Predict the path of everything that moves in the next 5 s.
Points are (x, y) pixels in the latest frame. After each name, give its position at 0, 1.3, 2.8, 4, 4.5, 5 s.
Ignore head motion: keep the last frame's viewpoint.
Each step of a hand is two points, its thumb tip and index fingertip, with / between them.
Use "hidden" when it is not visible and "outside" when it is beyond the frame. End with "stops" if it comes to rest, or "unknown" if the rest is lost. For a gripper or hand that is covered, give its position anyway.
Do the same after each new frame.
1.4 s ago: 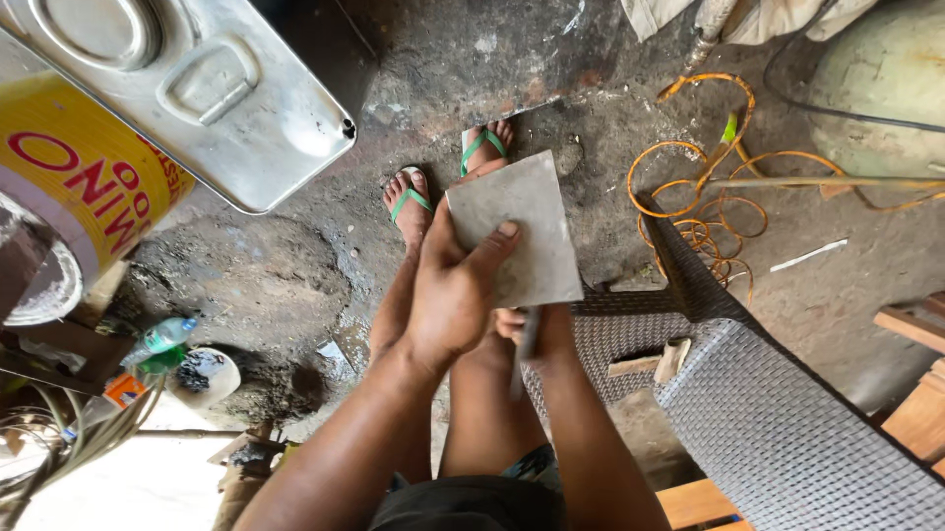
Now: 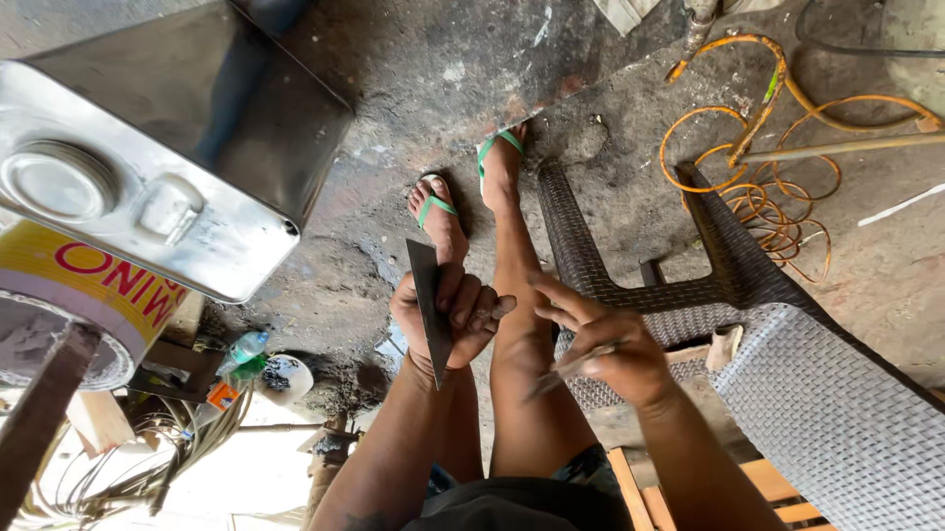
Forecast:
square metal scraper plate: (428, 307) (376, 360) outside outside outside outside
square metal scraper plate: (569, 369) (426, 408) hidden outside outside outside
left hand: (421, 273)/(440, 306) (357, 375)/(354, 354) outside outside outside outside
right hand: (589, 364)/(562, 359) (458, 416)/(430, 378) outside outside outside outside

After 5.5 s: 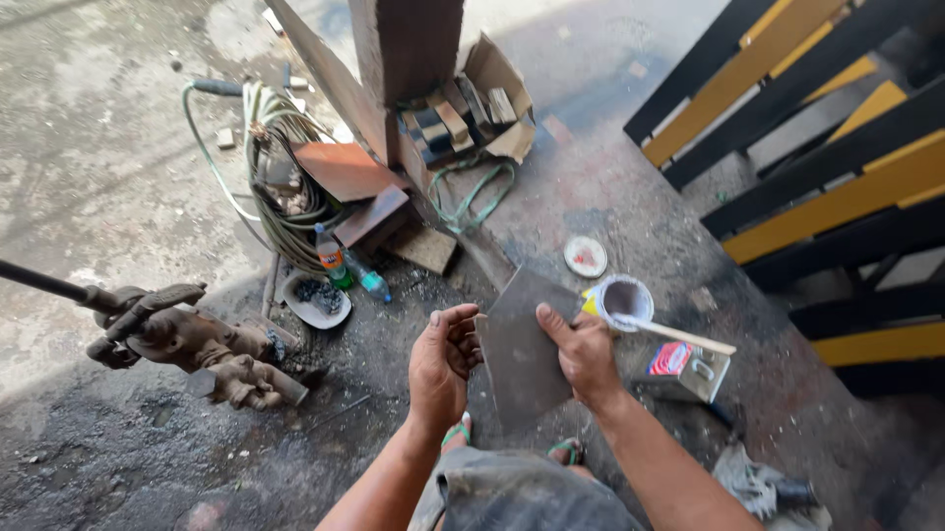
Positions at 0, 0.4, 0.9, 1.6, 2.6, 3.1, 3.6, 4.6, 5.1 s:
square metal scraper plate: (514, 369) (563, 335) (555, 369) (547, 390) (518, 356) (519, 398) (500, 393) (503, 399) (514, 377)
square metal scraper plate: (543, 317) (611, 293) (591, 316) (665, 292) hidden hidden hidden (547, 397) (538, 358)
left hand: (447, 322)/(474, 320) (519, 393)/(529, 403) (523, 329)/(523, 351) (525, 380)/(540, 361) (494, 327)/(529, 308) (494, 345)/(550, 331) (463, 351)/(517, 344) (486, 374)/(500, 361) (510, 369)/(529, 327)
right hand: (540, 325)/(555, 356) (621, 295)/(621, 333) (599, 318)/(597, 349) (695, 313)/(665, 307) (550, 418)/(525, 372) (528, 369)/(524, 333) (515, 458)/(491, 411) (544, 405)/(533, 377) (535, 373)/(527, 342)

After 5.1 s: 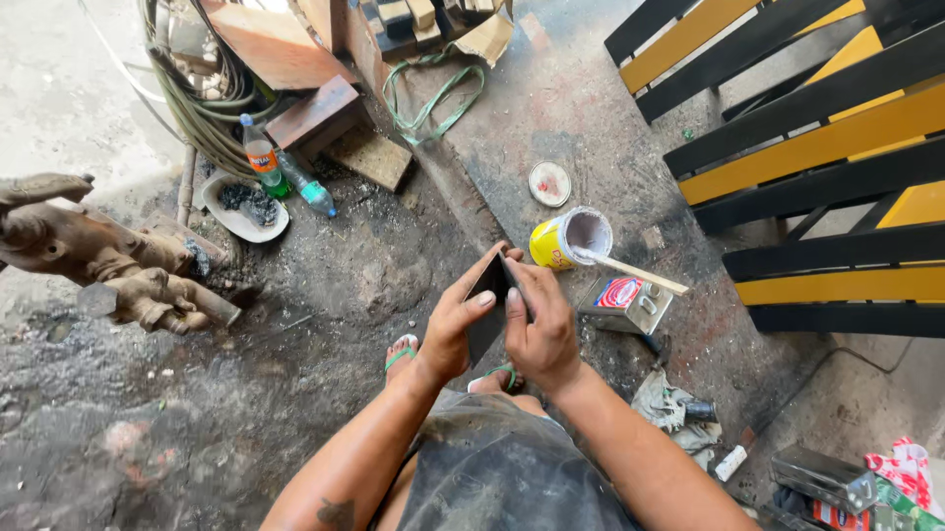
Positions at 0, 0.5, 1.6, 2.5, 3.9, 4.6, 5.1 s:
square metal scraper plate: (486, 307) (471, 310) (409, 267) (451, 368) (530, 222) (559, 233) (594, 243)
square metal scraper plate: (515, 288) (514, 283) (509, 310) (613, 446) (602, 296) (662, 367) hidden
wooden stirring stick: (628, 268) (628, 268) (628, 268) (628, 268) (635, 283) (645, 314) (642, 328)
left hand: (485, 299)/(505, 252) (456, 293)/(473, 262) (372, 247)/(365, 242) (449, 367)/(453, 359) (529, 214)/(521, 201) (554, 224)/(557, 222) (592, 228)/(592, 234)
right hand: (511, 304)/(505, 269) (517, 281)/(509, 253) (511, 357)/(494, 331) (631, 438)/(612, 422) (625, 281)/(619, 281) (700, 361)/(683, 353) (691, 374)/(677, 365)

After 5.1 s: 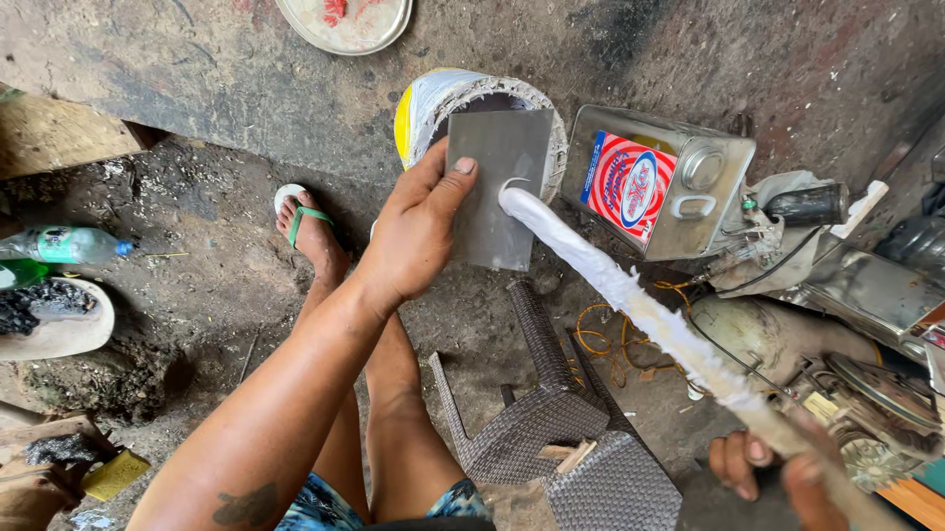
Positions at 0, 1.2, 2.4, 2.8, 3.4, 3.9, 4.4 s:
square metal scraper plate: (496, 189) (471, 215) (175, 265) (51, 295) (89, 303) (100, 300) outside
square metal scraper plate: hidden (715, 486) (433, 397) (245, 256) (353, 40) (358, 31) (146, 179)
wooden stirring stick: (679, 342) (657, 331) (620, 258) stops
left hand: (468, 163)/(484, 141) (425, 184)/(450, 163) (109, 279)/(135, 247) outside/(7, 283) (20, 332)/(57, 293) (36, 332)/(64, 296) outside
right hand: (810, 461)/(771, 425) (786, 438)/(803, 418) (411, 307)/(408, 299) (249, 224)/(247, 216) (352, 59)/(359, 32) (361, 51)/(367, 32) (153, 184)/(128, 137)

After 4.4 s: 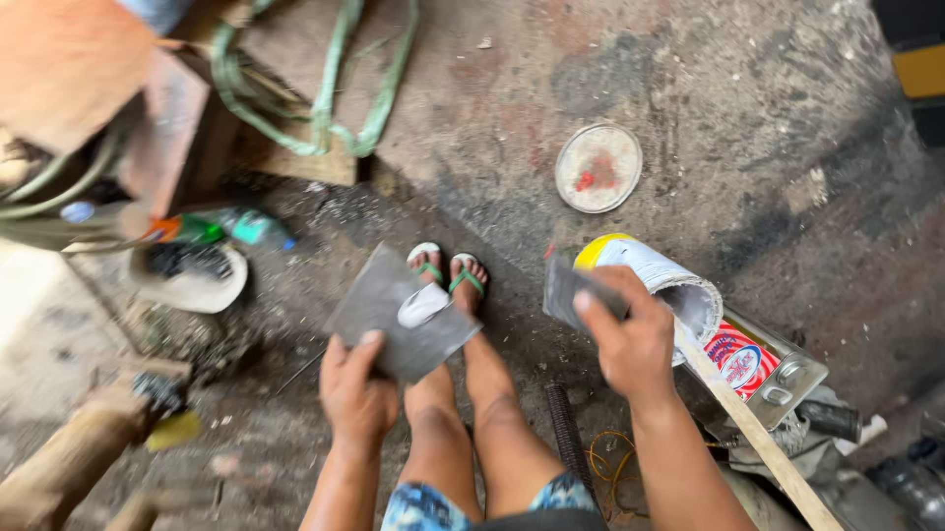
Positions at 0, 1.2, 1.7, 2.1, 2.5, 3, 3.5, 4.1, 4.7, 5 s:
square metal scraper plate: (400, 314) outside outside outside outside outside outside outside outside outside
square metal scraper plate: (579, 295) outside outside outside outside outside outside outside outside outside
left hand: (370, 339)/(369, 302) outside outside outside outside outside outside outside outside outside
right hand: (582, 299)/(583, 273) outside outside outside outside outside outside outside outside outside

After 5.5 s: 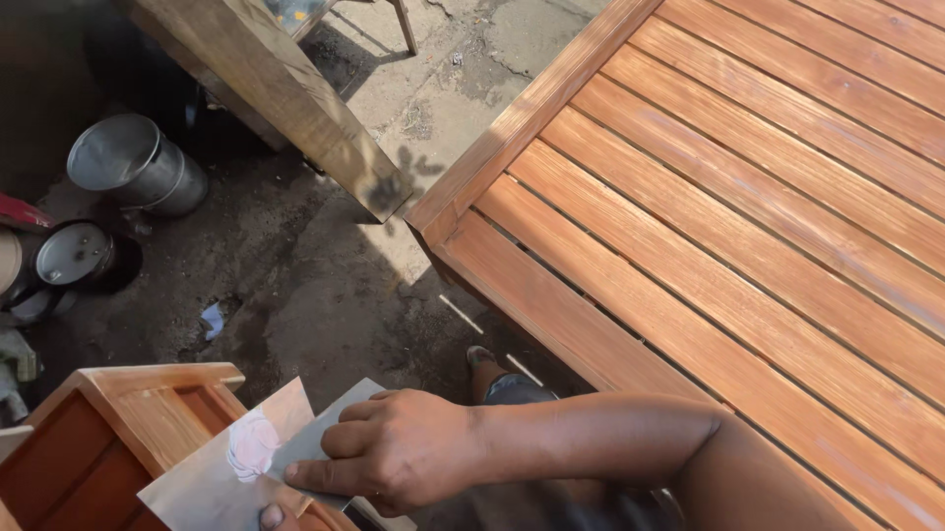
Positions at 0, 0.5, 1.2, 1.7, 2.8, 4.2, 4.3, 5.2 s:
square metal scraper plate: (233, 465) (141, 124) outside outside outside outside outside (573, 73)
square metal scraper plate: (328, 435) (192, 155) outside outside outside outside outside (531, 97)
left hand: (288, 450)/(277, 424) (216, 147)/(207, 135) outside outside outside outside outside (586, 65)/(587, 76)
right hand: (364, 489)/(291, 468) (176, 199)/(166, 180) outside outside outside outside outside (527, 94)/(536, 101)

